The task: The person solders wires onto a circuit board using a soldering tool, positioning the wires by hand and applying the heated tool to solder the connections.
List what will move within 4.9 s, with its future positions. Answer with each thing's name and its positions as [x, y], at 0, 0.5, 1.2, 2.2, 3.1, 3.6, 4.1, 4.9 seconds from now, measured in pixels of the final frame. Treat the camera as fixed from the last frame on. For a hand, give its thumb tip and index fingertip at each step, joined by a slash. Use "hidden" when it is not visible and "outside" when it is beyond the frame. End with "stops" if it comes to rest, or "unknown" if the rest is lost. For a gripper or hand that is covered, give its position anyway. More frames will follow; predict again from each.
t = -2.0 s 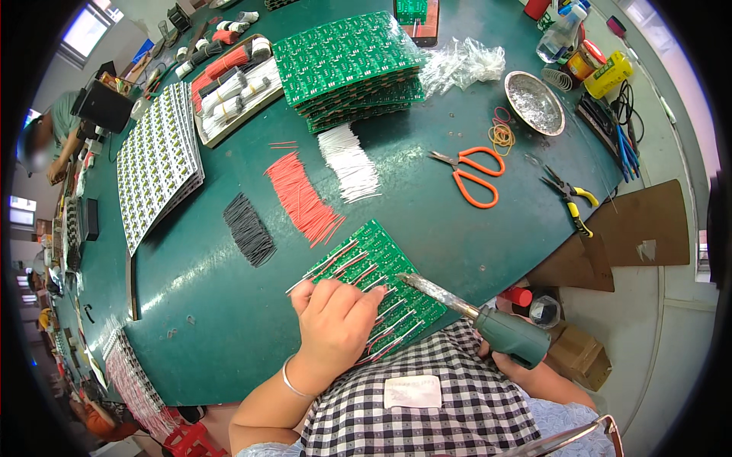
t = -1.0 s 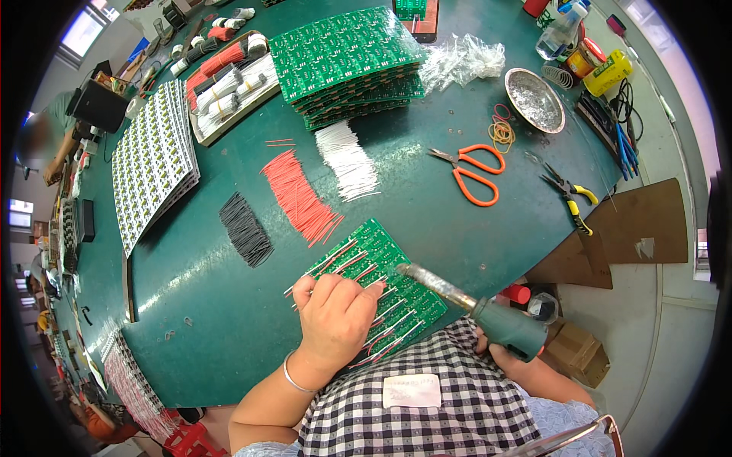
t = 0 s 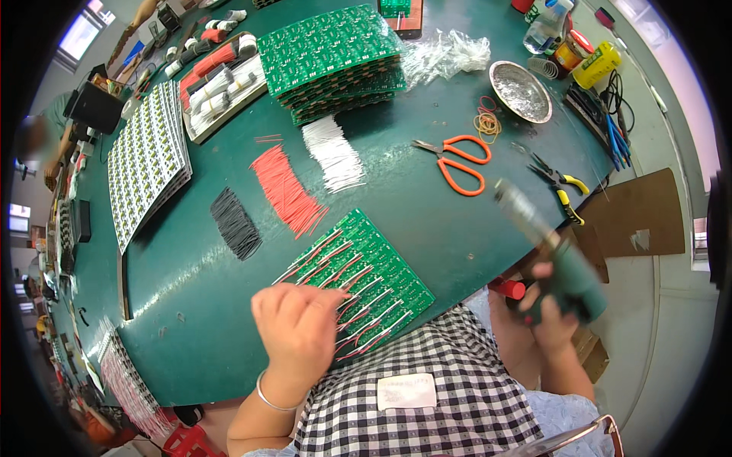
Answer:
green soldering gun: [563, 260] [486, 329] [480, 326] [479, 326] [498, 303] [514, 297] [503, 343] [484, 333]
right hand: [545, 299]/[547, 263] [474, 352]/[474, 330] [470, 354]/[471, 329] [469, 354]/[471, 331] [482, 332]/[478, 309] [501, 325]/[497, 302] [493, 366]/[498, 346] [481, 358]/[482, 339]

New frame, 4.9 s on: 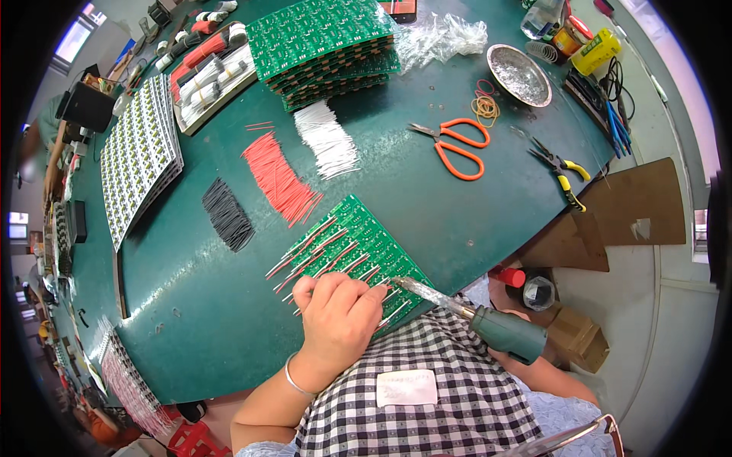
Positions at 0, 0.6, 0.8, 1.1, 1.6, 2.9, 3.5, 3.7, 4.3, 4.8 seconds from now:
green soldering gun: [486, 322] [497, 318] [500, 317] [503, 327] [492, 331] [498, 327] [496, 334] [493, 335] [489, 334] [525, 305]
left hand: [373, 298]/[381, 292] [374, 298]/[382, 292] [375, 296]/[381, 290] [379, 305]/[384, 297] [383, 307]/[389, 302] [381, 306]/[387, 304] [392, 309]/[393, 312] stops
right hand: [483, 348]/[484, 328] [484, 344]/[485, 328] [486, 346]/[488, 329] [491, 352]/[494, 333] [488, 356]/[492, 336] [488, 353]/[492, 335] [489, 358]/[494, 341] [487, 357]/[491, 339] [485, 355]/[490, 337] [515, 337]/[510, 307]

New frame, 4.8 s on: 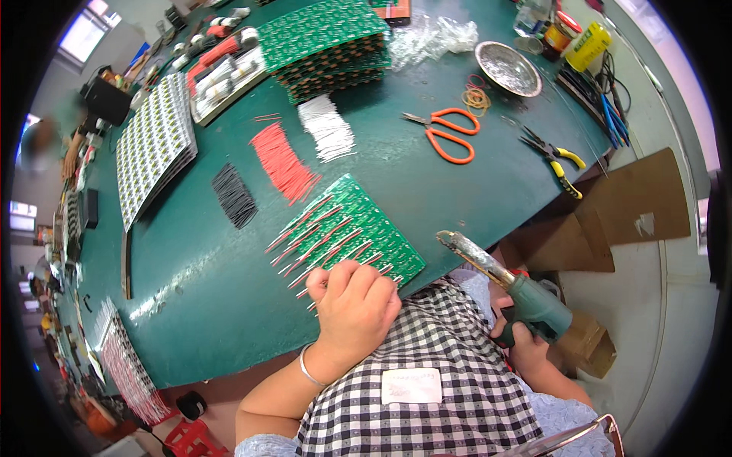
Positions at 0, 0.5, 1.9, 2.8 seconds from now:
green soldering gun: [523, 291] [533, 281] [542, 244] [546, 243]
green circuit board with red and white wires: [351, 243] [351, 243] [172, 298] [134, 329]
left hand: [385, 291]/[388, 290] [346, 330]/[317, 284] [145, 279]/[145, 278] [268, 109]/[262, 46]
right hand: [513, 324]/[508, 295] [521, 315]/[519, 286] [540, 277]/[525, 260] [535, 278]/[528, 256]

